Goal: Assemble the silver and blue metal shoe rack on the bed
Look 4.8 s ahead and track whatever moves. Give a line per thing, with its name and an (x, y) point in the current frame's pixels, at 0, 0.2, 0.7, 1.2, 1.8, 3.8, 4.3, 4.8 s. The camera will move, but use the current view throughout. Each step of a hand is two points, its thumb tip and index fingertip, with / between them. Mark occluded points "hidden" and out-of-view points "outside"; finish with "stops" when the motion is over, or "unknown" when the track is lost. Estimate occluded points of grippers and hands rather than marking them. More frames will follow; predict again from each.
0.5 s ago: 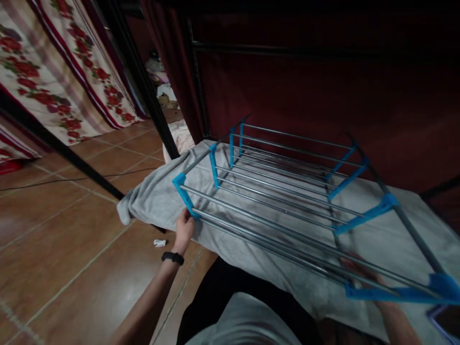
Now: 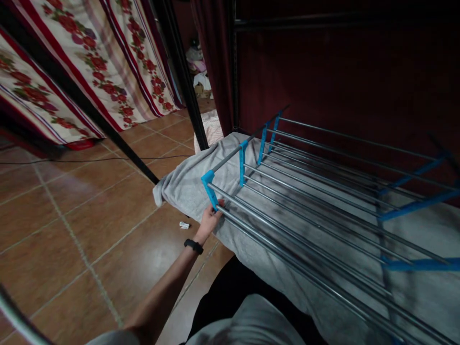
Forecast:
silver and blue metal shoe rack: (316, 216) (316, 216) (318, 216) (318, 215) (316, 211) (312, 204) (311, 209) (310, 205)
left hand: (223, 211)/(223, 205) (223, 209)/(223, 205) (221, 213)/(221, 199) (220, 200)/(218, 194) (218, 200)/(219, 197) unknown

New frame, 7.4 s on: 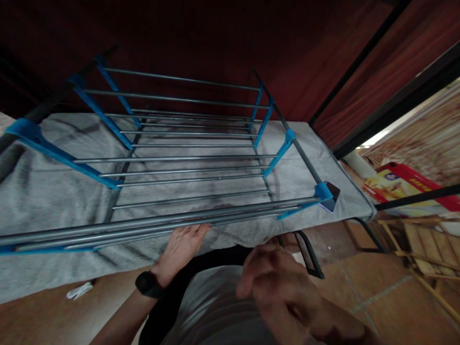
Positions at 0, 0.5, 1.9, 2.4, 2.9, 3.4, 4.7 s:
silver and blue metal shoe rack: (194, 172) (193, 171) (198, 172) (210, 182) (211, 179) (194, 170) (193, 170)
left hand: (204, 232)/(210, 227) (205, 232)/(210, 226) (198, 233)/(196, 230) (189, 238)/(179, 239) (188, 236)/(179, 238) (201, 246)/(210, 236) (205, 232)/(214, 228)
right hand: (260, 288)/(243, 292) (289, 220)/(293, 211) (282, 218)/(283, 215) unknown

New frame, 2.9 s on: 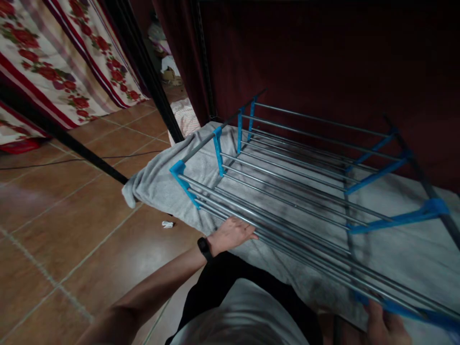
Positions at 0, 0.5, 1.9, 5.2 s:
silver and blue metal shoe rack: (291, 201) (280, 187) (278, 186) (274, 186)
left hand: (258, 239)/(248, 234) (262, 255)/(272, 251) (265, 244)/(273, 246) (203, 208)/(197, 203)
right hand: (371, 302)/(374, 320) (361, 298)/(360, 292) (361, 299)/(358, 292) (349, 289)/(343, 283)

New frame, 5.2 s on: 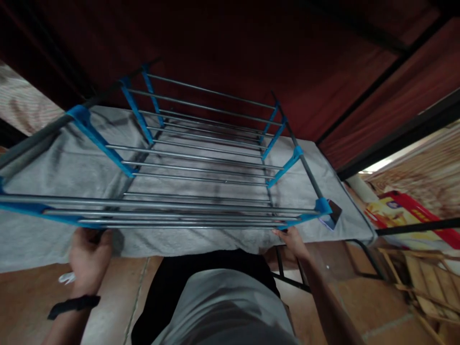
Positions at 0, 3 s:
silver and blue metal shoe rack: (201, 172) (216, 178)
left hand: (114, 233)/(102, 230) (71, 233)/(79, 219)
right hand: (274, 229)/(272, 226) (242, 198)/(240, 199)

